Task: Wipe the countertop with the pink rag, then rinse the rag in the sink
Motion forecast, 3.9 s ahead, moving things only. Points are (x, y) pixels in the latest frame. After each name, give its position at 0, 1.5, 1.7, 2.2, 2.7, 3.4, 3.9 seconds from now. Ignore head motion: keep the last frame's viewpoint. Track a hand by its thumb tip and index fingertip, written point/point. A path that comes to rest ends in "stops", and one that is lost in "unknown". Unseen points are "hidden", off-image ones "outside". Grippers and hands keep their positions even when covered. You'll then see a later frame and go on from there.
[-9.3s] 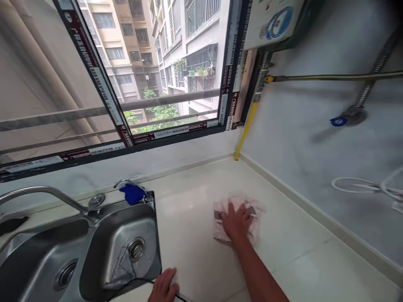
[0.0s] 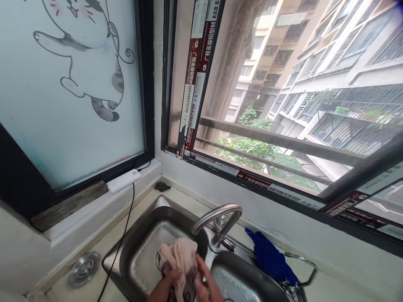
pink rag: (181, 263) (190, 255) (190, 255) (180, 239) (179, 240) (182, 250) (182, 248)
left hand: (182, 267)/(188, 261) (189, 242)/(193, 242) (189, 243)/(194, 244) unknown
right hand: (201, 277)/(198, 260) (232, 245)/(230, 241) (233, 246)/(235, 242) (185, 225)/(186, 235) (188, 222)/(180, 224) (191, 231)/(191, 231) (186, 242)/(185, 234)

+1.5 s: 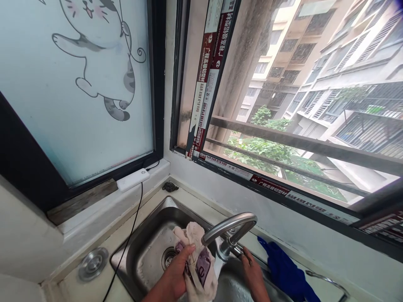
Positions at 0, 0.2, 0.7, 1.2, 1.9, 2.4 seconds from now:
pink rag: (197, 260) (197, 260) (186, 243) (186, 243) (188, 254) (188, 253)
right hand: (242, 254)/(240, 248) (243, 255)/(245, 250) (192, 229)/(193, 238) (196, 226)/(187, 226) (198, 235)/(199, 235) (193, 246)/(192, 238)

